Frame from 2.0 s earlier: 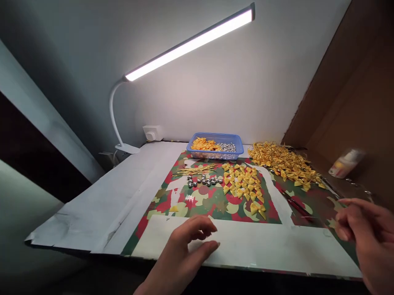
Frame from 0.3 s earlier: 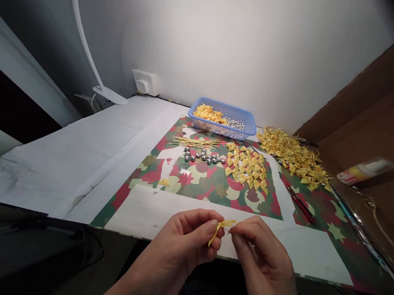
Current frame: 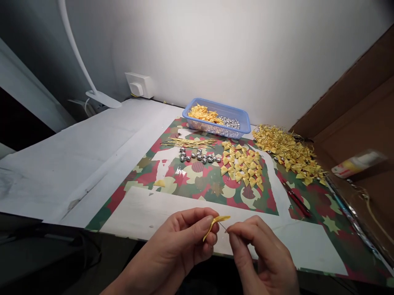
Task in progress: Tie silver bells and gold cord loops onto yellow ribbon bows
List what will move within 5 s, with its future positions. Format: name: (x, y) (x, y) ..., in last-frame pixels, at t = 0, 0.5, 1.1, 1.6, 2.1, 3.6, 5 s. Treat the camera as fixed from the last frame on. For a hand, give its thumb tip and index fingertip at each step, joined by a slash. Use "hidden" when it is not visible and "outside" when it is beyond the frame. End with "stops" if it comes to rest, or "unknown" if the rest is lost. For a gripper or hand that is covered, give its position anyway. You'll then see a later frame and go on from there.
yellow ribbon bow: (215, 223) (222, 230) (222, 236) (223, 240) stops
left hand: (217, 218)/(217, 217) (222, 223)/(224, 227) (226, 227)/(234, 227) (228, 229)/(232, 232) (226, 234)/(229, 243) (223, 239)/(226, 243) (227, 235)/(230, 243)
right hand: (235, 231)/(226, 243) (235, 234)/(226, 245) (233, 239)/(222, 247) (235, 238)/(224, 247) (234, 241)/(221, 249) (230, 247)/(214, 250) (225, 244)/(216, 249)

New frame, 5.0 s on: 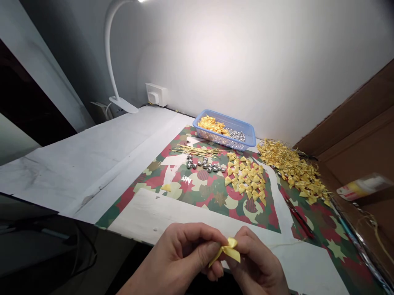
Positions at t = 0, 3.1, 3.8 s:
yellow ribbon bow: (227, 249) (217, 217) (217, 217)
thin gold cord: (284, 244) (233, 231) hidden
left hand: (233, 242)/(233, 252) (212, 177)/(212, 180) (221, 220)/(214, 207)
right hand: (228, 253)/(219, 258) (257, 220)/(246, 226) (224, 240)/(217, 253)

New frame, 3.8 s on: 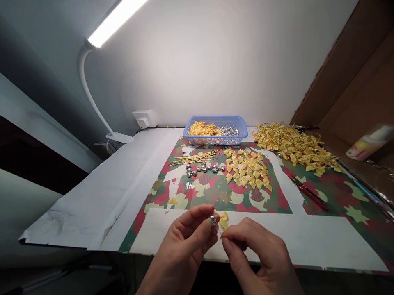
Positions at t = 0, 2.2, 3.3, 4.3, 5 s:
yellow ribbon bow: (222, 220) (227, 220) (224, 222) (225, 223) (226, 226)
silver bell: (213, 220) (226, 228) hidden hidden hidden
sewing needle: (220, 231) hidden (229, 226) (229, 229) (230, 232)
left hand: (217, 220)/(212, 209) (217, 215)/(222, 214) (224, 228)/(225, 227) (219, 230)/(225, 230) (213, 235)/(225, 234)

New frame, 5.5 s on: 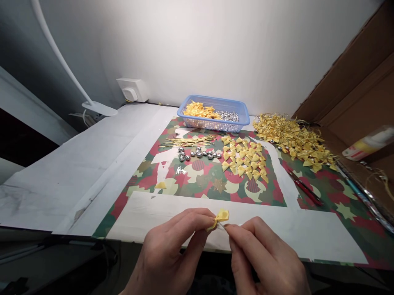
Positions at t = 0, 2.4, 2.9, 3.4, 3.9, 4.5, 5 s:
yellow ribbon bow: (219, 219) (223, 234) (226, 237) (224, 228) (226, 232) (224, 220) (223, 226)
silver bell: hidden (213, 223) hidden hidden hidden hidden (202, 267)
thin gold cord: hidden hidden hidden (214, 249) (220, 252) (230, 199) (235, 194)
sewing needle: (222, 225) hidden hidden (212, 218) (224, 199) (239, 177) (258, 162)
left hand: (202, 226)/(218, 229) (205, 239)/(220, 243) (209, 245)/(226, 249) (207, 234)/(222, 243) (215, 228)/(228, 239) (225, 220)/(218, 224) (224, 222)/(214, 226)

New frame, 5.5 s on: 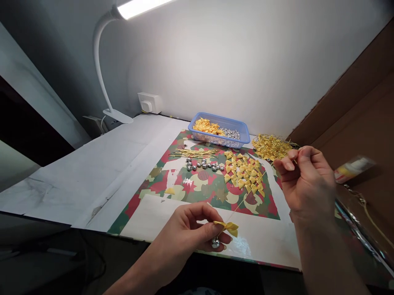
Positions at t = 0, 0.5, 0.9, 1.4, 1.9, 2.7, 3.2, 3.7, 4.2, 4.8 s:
yellow ribbon bow: (227, 227) (226, 228) (228, 235) (229, 242) (223, 243) (227, 244) (226, 248) (220, 240) (221, 238) (217, 253)
silver bell: (215, 243) (219, 240) (224, 240) (224, 245) (223, 244) (225, 251) (222, 251) (218, 249) (222, 246) (211, 254)
thin gold cord: (247, 193) (250, 192) (253, 194) (243, 209) (229, 229) hidden hidden (227, 233) (229, 233) (228, 243)
left hand: (228, 221)/(220, 230) (227, 224)/(218, 234) (229, 233)/(224, 237) (225, 232)/(231, 245) (231, 263)/(229, 233) (233, 253)/(230, 238) (233, 259)/(231, 247) (218, 239)/(221, 221) (212, 230)/(214, 213) (223, 231)/(225, 222)
right hand: (299, 145)/(303, 154) (309, 139)/(313, 149) (312, 137)/(318, 145) (227, 230)/(232, 251) (231, 235)/(232, 253) (234, 234)/(218, 242) (226, 230)/(224, 246) (225, 234)/(226, 251) (230, 232)/(231, 251) (227, 244)/(215, 236)

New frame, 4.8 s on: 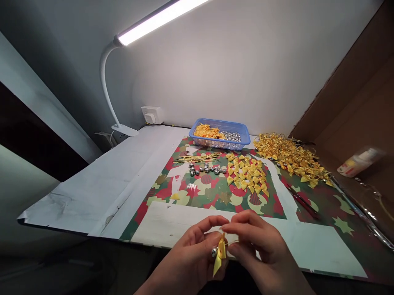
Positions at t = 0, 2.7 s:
yellow ribbon bow: (220, 252) (217, 204)
silver bell: (214, 253) (217, 210)
thin gold cord: (231, 243) (211, 181)
left hand: (226, 231)/(229, 223) (200, 140)/(199, 143)

